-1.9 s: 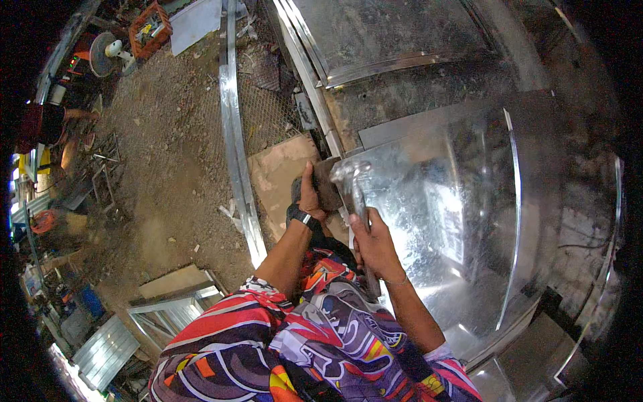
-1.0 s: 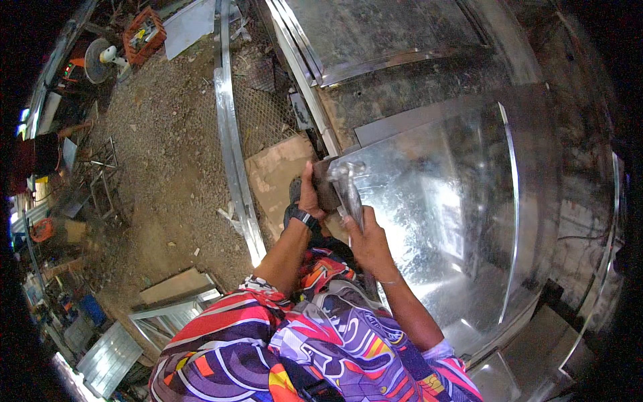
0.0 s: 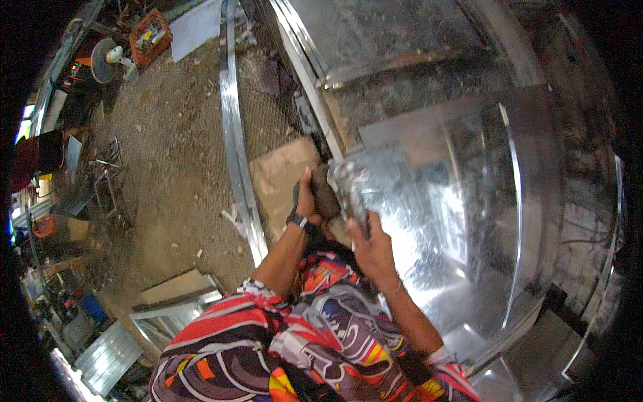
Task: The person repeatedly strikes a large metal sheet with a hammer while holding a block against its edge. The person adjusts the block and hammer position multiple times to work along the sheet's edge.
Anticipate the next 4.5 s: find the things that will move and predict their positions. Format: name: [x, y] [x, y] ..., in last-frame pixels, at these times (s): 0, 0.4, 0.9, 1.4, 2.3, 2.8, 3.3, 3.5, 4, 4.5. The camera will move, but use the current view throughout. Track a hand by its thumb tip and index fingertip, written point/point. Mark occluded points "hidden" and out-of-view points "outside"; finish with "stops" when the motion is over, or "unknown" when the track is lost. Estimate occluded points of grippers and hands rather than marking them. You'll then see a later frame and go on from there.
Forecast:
ball-peen hammer: [356, 203] [359, 192] [360, 211] [377, 219] [397, 225] [387, 231] [354, 239] [389, 228] [400, 235] [396, 250]
dark metal block: [325, 191] [323, 183] [323, 201] [328, 210] [329, 210] [331, 213] [327, 211] [330, 214] [333, 218] [330, 226]
left hand: [305, 163]/[334, 165] [305, 153]/[333, 157] [307, 171]/[333, 174] [303, 185]/[332, 189] [309, 184]/[334, 192] [312, 186]/[338, 191] [309, 189]/[334, 193] [307, 188]/[336, 190] [319, 190]/[337, 196] [312, 201]/[334, 205]
right hand: [351, 210]/[362, 202] [352, 210]/[363, 199] [354, 221]/[363, 213] [364, 239]/[372, 233] [370, 242]/[378, 234] [370, 245]/[379, 239] [346, 255]/[358, 247] [373, 244]/[381, 235] [382, 250]/[387, 241] [375, 265]/[381, 256]

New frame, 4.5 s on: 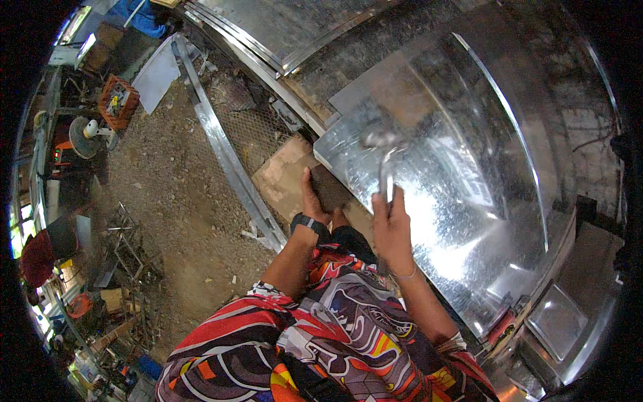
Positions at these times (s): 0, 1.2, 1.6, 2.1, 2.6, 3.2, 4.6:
ball-peen hammer: [386, 177] [403, 190] [394, 195] [396, 183] [380, 182] [352, 184] [395, 188]
dark metal block: [329, 188] [336, 198] [336, 197] [330, 192] [331, 187] [321, 182] [337, 200]
left hand: [303, 170]/[325, 169] [311, 178]/[336, 178] [314, 178]/[339, 178] [308, 172]/[334, 174] [308, 165]/[331, 167] [296, 155]/[324, 150] [317, 177]/[342, 178]
right hand: [371, 196]/[376, 189] [395, 210]/[402, 201] [385, 214]/[394, 207] [382, 205]/[389, 198] [364, 202]/[371, 195] [349, 196]/[357, 184] [385, 209]/[389, 205]

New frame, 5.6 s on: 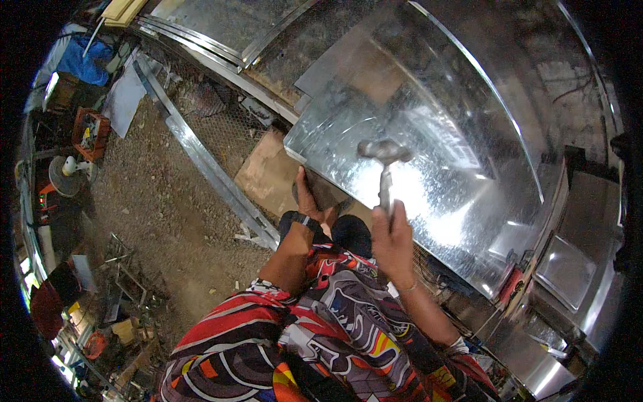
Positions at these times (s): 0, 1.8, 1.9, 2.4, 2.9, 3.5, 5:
ball-peen hammer: [386, 187] [384, 220] [378, 211] [387, 210] [402, 208] [388, 223] [383, 223]
dark metal block: [325, 191] [345, 208] [339, 203] [342, 206] [343, 207] [346, 212] [281, 237]
left hand: [298, 166]/[325, 165] [316, 185]/[339, 184] [312, 182]/[336, 174] [318, 186]/[340, 179] [318, 190]/[340, 185] [322, 192]/[341, 186] [258, 224]/[278, 217]
right hand: [372, 212]/[380, 208] [383, 234]/[390, 226] [377, 226]/[385, 219] [385, 229]/[391, 218] [392, 234]/[396, 224] [390, 238]/[396, 231] [390, 236]/[391, 221]

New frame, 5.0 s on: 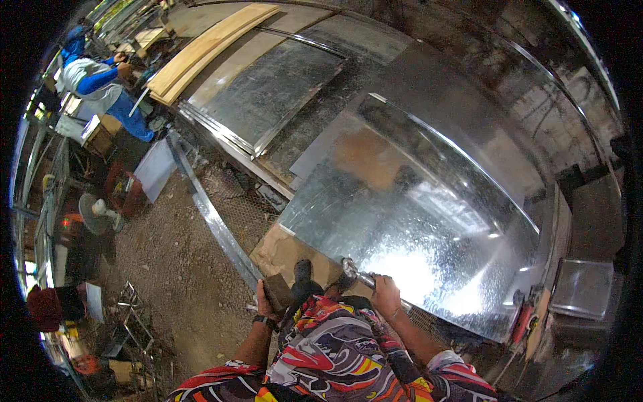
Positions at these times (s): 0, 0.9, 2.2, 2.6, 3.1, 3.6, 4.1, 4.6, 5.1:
ball-peen hammer: [366, 278] [332, 270] [332, 278] [343, 282] [339, 283] [355, 290] [362, 296] [384, 291] [386, 300]
dark metal block: [278, 291] [303, 268] [318, 274] [320, 279] [322, 280] [327, 285] [329, 291] [336, 289] [337, 298]
left hand: [259, 278]/[277, 275] [287, 245]/[309, 255] [309, 249]/[326, 261] [312, 253]/[330, 266] [312, 254]/[330, 266] [317, 261]/[332, 272] [319, 260]/[338, 271] [327, 267]/[341, 278] [330, 275]/[342, 288]
right hand: [374, 289]/[373, 276] [325, 285]/[338, 282] [329, 292]/[341, 285] [336, 296]/[352, 289] [336, 300]/[351, 291] [348, 306]/[360, 298] [359, 304]/[370, 294] [370, 312]/[384, 300] [368, 317]/[383, 310]

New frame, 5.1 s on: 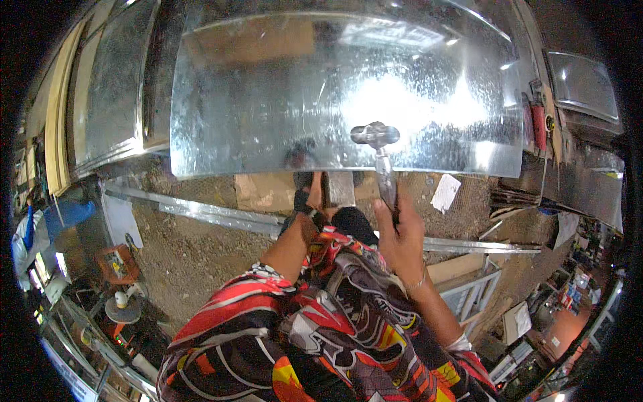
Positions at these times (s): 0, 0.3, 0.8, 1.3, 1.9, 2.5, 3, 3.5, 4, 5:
ball-peen hammer: [384, 171] [366, 194] [373, 193] [379, 189] [376, 155] [310, 158] [296, 129] [301, 115] [302, 119] [281, 165]
dark metal block: [340, 188] [343, 189] [346, 192] [346, 190] [325, 180] [291, 176] [280, 178] [278, 179] [271, 179] [258, 183]
left hand: [316, 172]/[338, 175] [323, 164]/[346, 170] [321, 166]/[344, 170] [325, 166]/[347, 169] [294, 173]/[316, 160] [262, 181]/[278, 166] [248, 186]/[265, 168] [249, 188]/[265, 167] [243, 186]/[258, 167] [233, 192]/[247, 172]
right hand: [376, 205]/[389, 183] [366, 215]/[381, 198] [372, 216]/[385, 201] [381, 205]/[392, 185] [381, 186]/[384, 161] [337, 187]/[340, 173] [324, 172]/[329, 164] [323, 164]/[332, 164] [317, 171]/[323, 168] [305, 189]/[313, 184]

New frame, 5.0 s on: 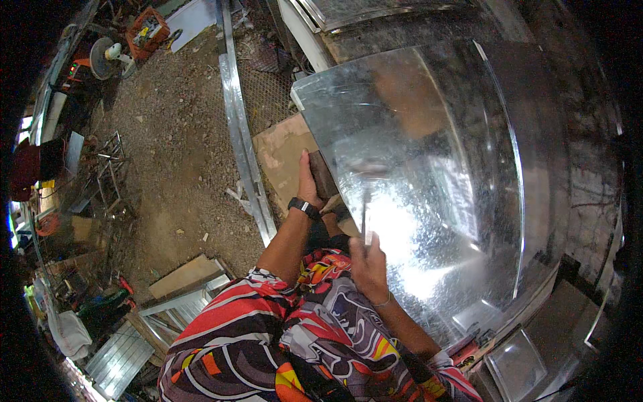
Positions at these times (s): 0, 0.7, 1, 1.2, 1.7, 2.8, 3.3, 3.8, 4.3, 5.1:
ball-peen hammer: [367, 206] [381, 177] [355, 182] [398, 163] [396, 166] [340, 174] [346, 157] [347, 141] [359, 131] [337, 131]
dark metal block: [323, 175] [317, 165] [313, 160] [313, 159] [315, 161] [305, 141] [309, 136] [305, 125] [302, 123] [309, 113]
left hand: [303, 153]/[327, 159] [297, 145]/[324, 149] [294, 133]/[317, 138] [293, 132]/[317, 134] [295, 134]/[322, 138] [284, 117]/[309, 120] [290, 112]/[312, 115] [292, 99]/[311, 102] [287, 103]/[305, 103] [294, 94]/[312, 95]
right hand: [358, 240]/[362, 241] [364, 222]/[369, 225] [348, 215]/[352, 218] [377, 202]/[376, 206] [368, 207]/[370, 212] [343, 207]/[349, 208] [342, 190]/[349, 193] [342, 172]/[347, 179] [349, 158]/[350, 169] [333, 163]/[340, 167]

